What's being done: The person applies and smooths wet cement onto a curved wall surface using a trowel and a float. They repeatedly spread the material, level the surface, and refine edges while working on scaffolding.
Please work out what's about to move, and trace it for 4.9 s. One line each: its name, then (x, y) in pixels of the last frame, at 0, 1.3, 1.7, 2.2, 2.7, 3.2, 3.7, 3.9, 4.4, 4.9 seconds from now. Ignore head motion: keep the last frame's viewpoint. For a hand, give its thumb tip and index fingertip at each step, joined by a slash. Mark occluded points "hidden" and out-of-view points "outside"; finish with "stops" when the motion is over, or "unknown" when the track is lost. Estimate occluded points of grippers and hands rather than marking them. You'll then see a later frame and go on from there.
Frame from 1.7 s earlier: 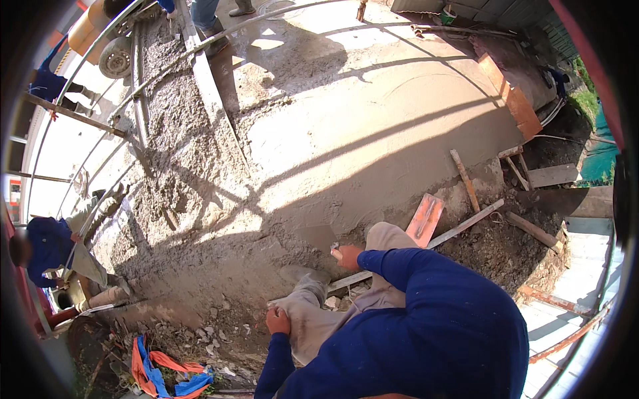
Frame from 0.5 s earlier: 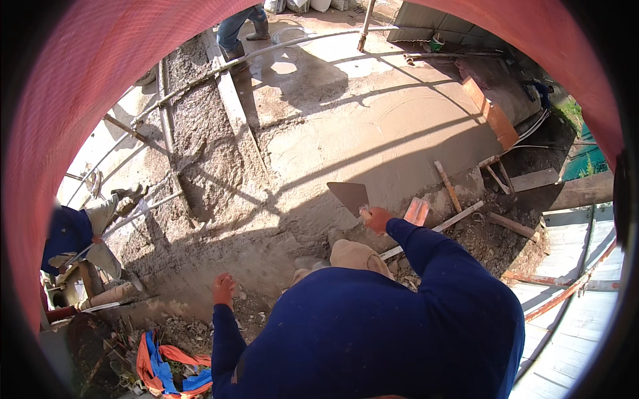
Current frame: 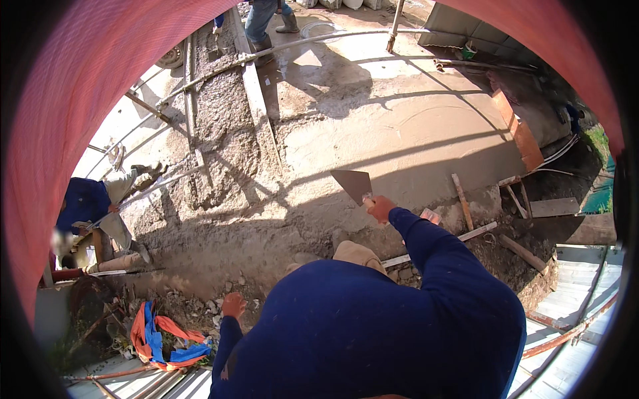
pointed steel trowel: (354, 187) (389, 207) (377, 216) (312, 208) (354, 223) (354, 231) (354, 222) (332, 221) (281, 222) (241, 198)
left hand: (237, 295)/(238, 292) (252, 259)/(251, 256) (225, 234)/(228, 230) (76, 186)/(76, 158) unknown
right hand: (365, 209)/(370, 210) (390, 224)/(393, 232) (369, 239)/(377, 239) (319, 237)/(325, 238) (351, 245)/(353, 248) (360, 254)/(361, 257) (358, 247)/(360, 250) (339, 246)/(342, 248) (290, 241)/(295, 244) (254, 215)/(260, 215)

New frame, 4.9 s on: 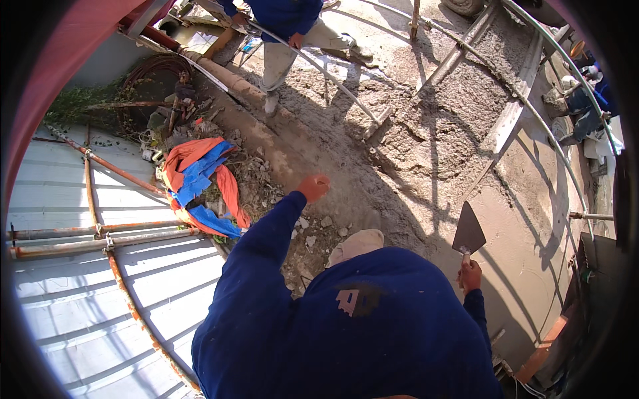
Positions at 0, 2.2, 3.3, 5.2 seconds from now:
pointed steel trowel: (467, 233) (432, 323) hidden hidden
left hand: (327, 187)/(327, 182) (406, 243)/(408, 232) (253, 249)/(255, 246) (185, 167)/(188, 167)
right hand: (464, 261)/(463, 262) (425, 327)/(421, 328) (385, 189)/(386, 185) unknown

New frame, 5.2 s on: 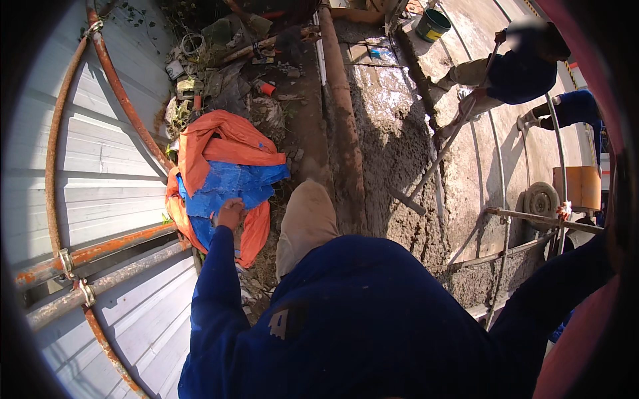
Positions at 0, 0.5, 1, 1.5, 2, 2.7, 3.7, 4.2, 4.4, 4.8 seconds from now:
blue plastic wrapper: (377, 54) (377, 54) (377, 54) (377, 54) (377, 54) (377, 54) (377, 54) outside outside outside
left hand: (239, 204)/(241, 202) (216, 155)/(217, 155) (266, 87)/(266, 89) (288, 67)/(287, 70) (287, 51)/(286, 54) (297, 49)/(286, 51) (296, 46)/(292, 46) (299, 53)/(291, 54) (305, 40)/(291, 42) (295, 30)/(286, 31)

